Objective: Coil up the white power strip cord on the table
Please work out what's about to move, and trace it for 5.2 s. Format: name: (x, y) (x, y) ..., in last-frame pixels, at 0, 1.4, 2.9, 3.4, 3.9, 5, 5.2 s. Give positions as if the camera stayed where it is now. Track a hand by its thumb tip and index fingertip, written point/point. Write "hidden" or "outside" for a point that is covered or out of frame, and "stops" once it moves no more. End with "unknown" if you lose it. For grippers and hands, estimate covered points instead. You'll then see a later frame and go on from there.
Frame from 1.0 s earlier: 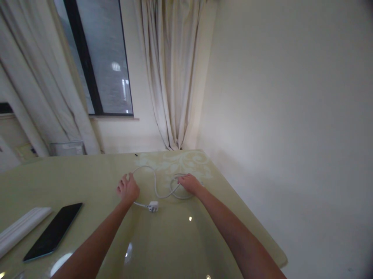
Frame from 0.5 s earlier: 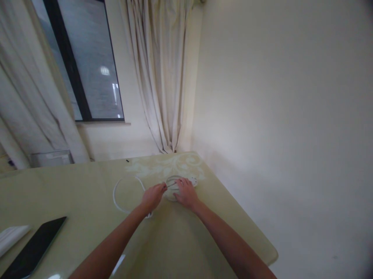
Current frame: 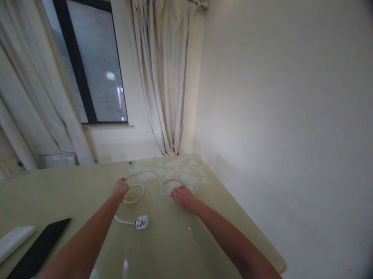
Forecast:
white power strip with cord: (153, 194) (169, 172) (157, 187) (166, 169) (164, 175) (185, 178) (185, 182)
left hand: (134, 180)/(129, 179) (146, 169)/(145, 169) (138, 172)/(132, 177) (150, 124)/(151, 122) (156, 130)/(146, 124) (192, 185)/(194, 180) (190, 173)/(191, 183)
right hand: (174, 197)/(173, 195) (212, 155)/(210, 156) (168, 156)/(174, 157) (151, 131)/(151, 145) (150, 135)/(152, 142) (177, 138)/(180, 138) (178, 146)/(180, 148)

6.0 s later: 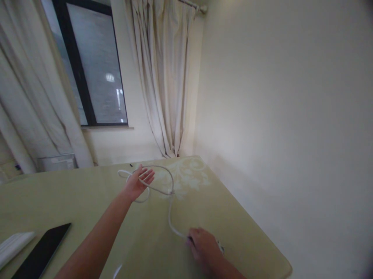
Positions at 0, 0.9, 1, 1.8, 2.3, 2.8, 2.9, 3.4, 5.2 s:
white power strip with cord: (170, 201) (163, 203) (163, 204) (167, 196) (161, 195) (160, 207) (156, 204) (127, 207) (176, 191)
left hand: (146, 168)/(147, 170) (174, 171)/(173, 172) (174, 172)/(171, 177) (176, 201)/(174, 184) (176, 193)/(177, 196) (175, 197)/(187, 200) (185, 205)/(186, 203) (174, 203)/(171, 191) (93, 171)/(98, 170)
right hand: (189, 241)/(188, 241) (170, 180)/(165, 193) (168, 183)/(167, 194) (170, 182)/(176, 186) (169, 182)/(175, 183) (162, 179)/(163, 180) (160, 182)/(161, 183) (162, 190)/(175, 190) (238, 146)/(238, 153)

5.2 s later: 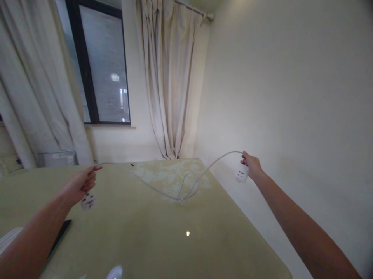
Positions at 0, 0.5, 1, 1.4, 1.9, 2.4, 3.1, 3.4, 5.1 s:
left hand: (96, 168)/(101, 168) (159, 176)/(163, 175) (174, 185)/(177, 183) (155, 179)/(155, 177) (152, 176)/(154, 172) (160, 179)/(161, 175) (174, 193)/(174, 196) (170, 194)/(170, 194) (141, 179)/(142, 175)
right hand: (241, 151)/(240, 157) (184, 171)/(186, 173) (174, 173)/(172, 171) (189, 166)/(186, 167) (188, 169)/(186, 174) (183, 173)/(184, 177) (172, 178)/(172, 182) (170, 184)/(166, 188) (190, 197)/(191, 195)

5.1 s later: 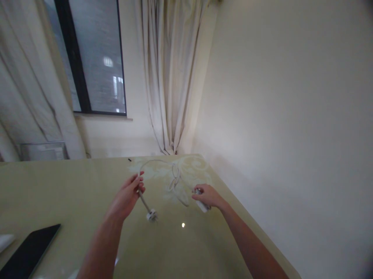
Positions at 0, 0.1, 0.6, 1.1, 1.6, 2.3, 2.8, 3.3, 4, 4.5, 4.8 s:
white power strip with cord: (176, 190) (175, 191) (174, 197) (175, 207) (180, 202) (182, 207) (187, 205) (183, 200) (167, 209) (162, 203) (170, 211)
left hand: (142, 178)/(143, 174) (151, 180)/(152, 178) (155, 178)/(154, 179) (153, 179)/(151, 180) (163, 194)/(157, 195) (180, 198)/(177, 198) (185, 196)/(183, 197) (164, 194)/(170, 181) (136, 171)/(137, 179) (139, 179)/(138, 187) (160, 203)/(161, 209)
right hand: (194, 196)/(194, 193) (190, 194)/(187, 193) (189, 207)/(181, 201) (186, 213)/(179, 207) (191, 204)/(186, 193) (182, 216)/(183, 193) (184, 210)/(189, 190) (189, 215)/(188, 187) (185, 220)/(173, 208) (190, 214)/(179, 203) (189, 214)/(180, 205)

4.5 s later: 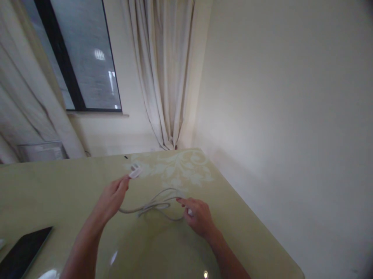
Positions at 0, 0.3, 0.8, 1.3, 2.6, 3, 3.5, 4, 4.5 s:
white power strip with cord: (159, 201) (167, 209) (177, 208) (179, 209) (141, 194) (161, 209) (165, 215) (152, 217) (146, 219)
left hand: (132, 178)/(132, 187) (156, 202)/(157, 208) (162, 215)/(172, 210) (164, 202)/(172, 205) unknown
right hand: (188, 211)/(177, 200) (187, 211)/(178, 202) (188, 207)/(180, 197) (188, 206)/(181, 194) (207, 192)/(202, 185) (190, 203)/(188, 187) (186, 198)/(188, 185) (169, 214)/(168, 198) (160, 232)/(154, 216)

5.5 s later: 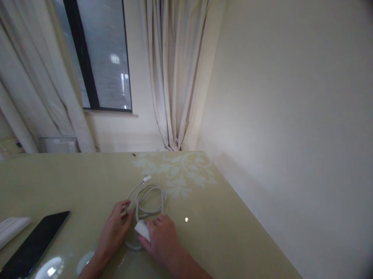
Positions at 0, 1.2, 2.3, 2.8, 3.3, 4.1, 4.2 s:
white power strip with cord: (146, 212) (147, 213) (154, 214) (147, 218) (148, 226) stops
left hand: (134, 211)/(131, 207) (150, 227)/(153, 216) (140, 221)/(144, 204) (126, 207)/(129, 199) (127, 220)/(141, 203) (125, 219)/(140, 208) (125, 219)/(141, 208)
right hand: (137, 241)/(146, 229) (158, 228)/(152, 213) (178, 229)/(176, 208) (156, 239)/(150, 220) (166, 229)/(162, 204) unknown

